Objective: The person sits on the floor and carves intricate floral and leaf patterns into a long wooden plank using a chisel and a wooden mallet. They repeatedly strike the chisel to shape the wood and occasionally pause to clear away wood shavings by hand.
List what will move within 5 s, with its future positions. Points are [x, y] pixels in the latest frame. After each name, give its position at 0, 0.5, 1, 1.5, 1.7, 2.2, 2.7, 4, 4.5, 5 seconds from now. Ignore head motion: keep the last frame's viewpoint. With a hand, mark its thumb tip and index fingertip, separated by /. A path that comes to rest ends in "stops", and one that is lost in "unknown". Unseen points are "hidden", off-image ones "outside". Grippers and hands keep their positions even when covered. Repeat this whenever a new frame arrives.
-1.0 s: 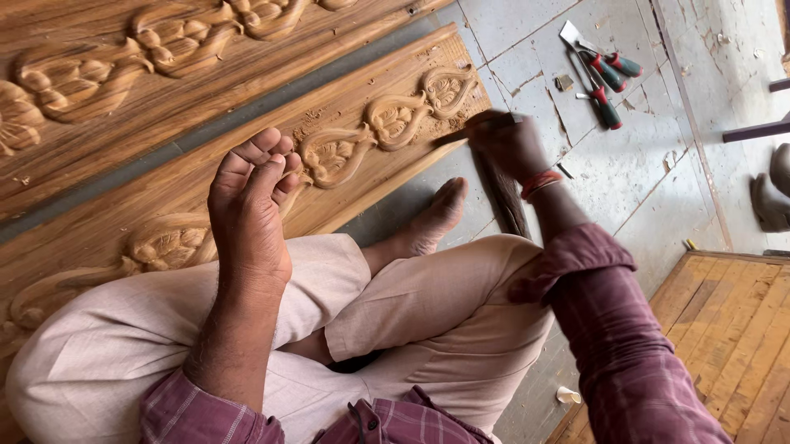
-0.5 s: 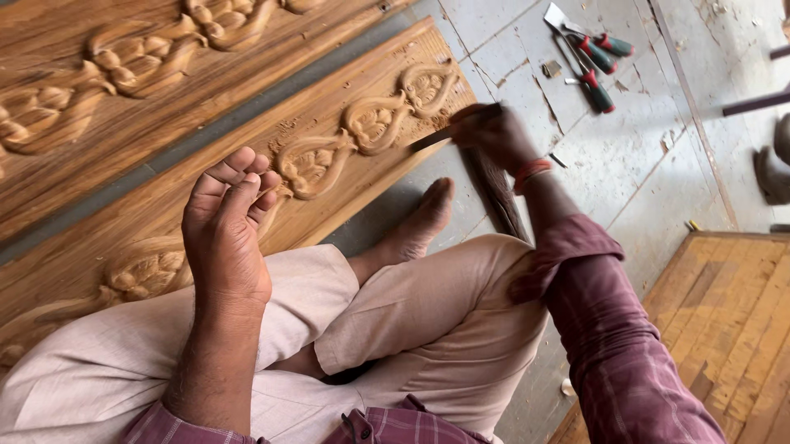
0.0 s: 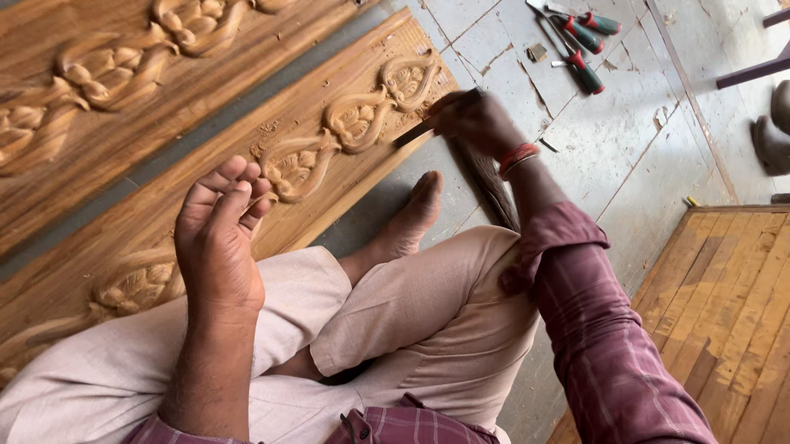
flat dark metal chisel: [437, 118] [419, 125] [432, 111] [452, 99] [444, 109] [299, 157] [310, 125] [355, 105] [355, 102] [362, 82]
left hand: [245, 183]/[243, 164] [259, 181]/[258, 165] [262, 183]/[261, 168] [271, 181]/[273, 167] [266, 179]/[269, 166] [75, 132]/[76, 113] [56, 112]/[57, 86] [46, 119]/[44, 97] stops
right hand: [445, 118]/[437, 112] [420, 123]/[415, 116] [425, 111]/[422, 108] [448, 90]/[448, 92] [436, 98]/[441, 108] [296, 144]/[288, 146] [294, 127]/[293, 121] [332, 107]/[333, 102] [338, 105]/[337, 99] [343, 80]/[343, 76]

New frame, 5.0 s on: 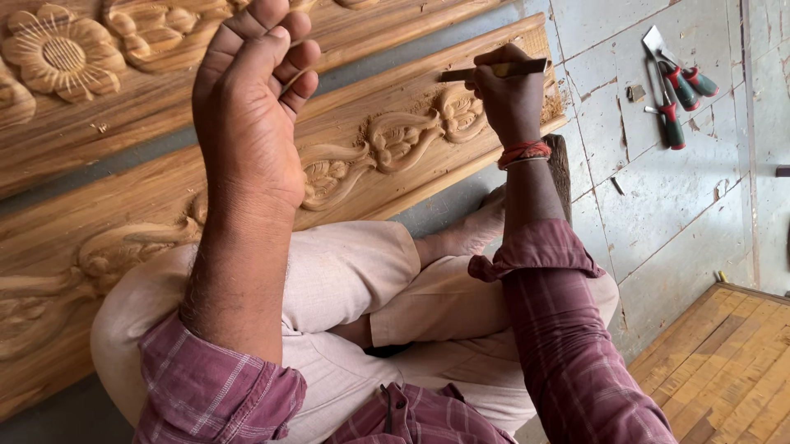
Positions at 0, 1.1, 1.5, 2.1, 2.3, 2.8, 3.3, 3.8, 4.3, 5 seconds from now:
flat dark metal chisel: [494, 70] [503, 74] [453, 95] [472, 96] [495, 81] [493, 83] [529, 58] [502, 71] [512, 72] [531, 68]
left hand: [275, 33]/[283, 11] [285, 37]/[289, 9] [283, 32]/[292, 15] [293, 33]/[301, 3] [296, 31]/outside [303, 33]/[309, 2] [295, 39]/[300, 8] [296, 39]/[302, 10] [296, 42]/[302, 12] [297, 55]/[303, 26]
right hand: [476, 63]/[477, 59] [488, 70]/[488, 64] [436, 94]/[437, 87] [459, 97]/[459, 92] [476, 83]/[475, 74] [480, 84]/[479, 77] [507, 57]/[510, 49] [492, 72]/[494, 67] [496, 67]/[503, 65] [515, 66]/[522, 62]

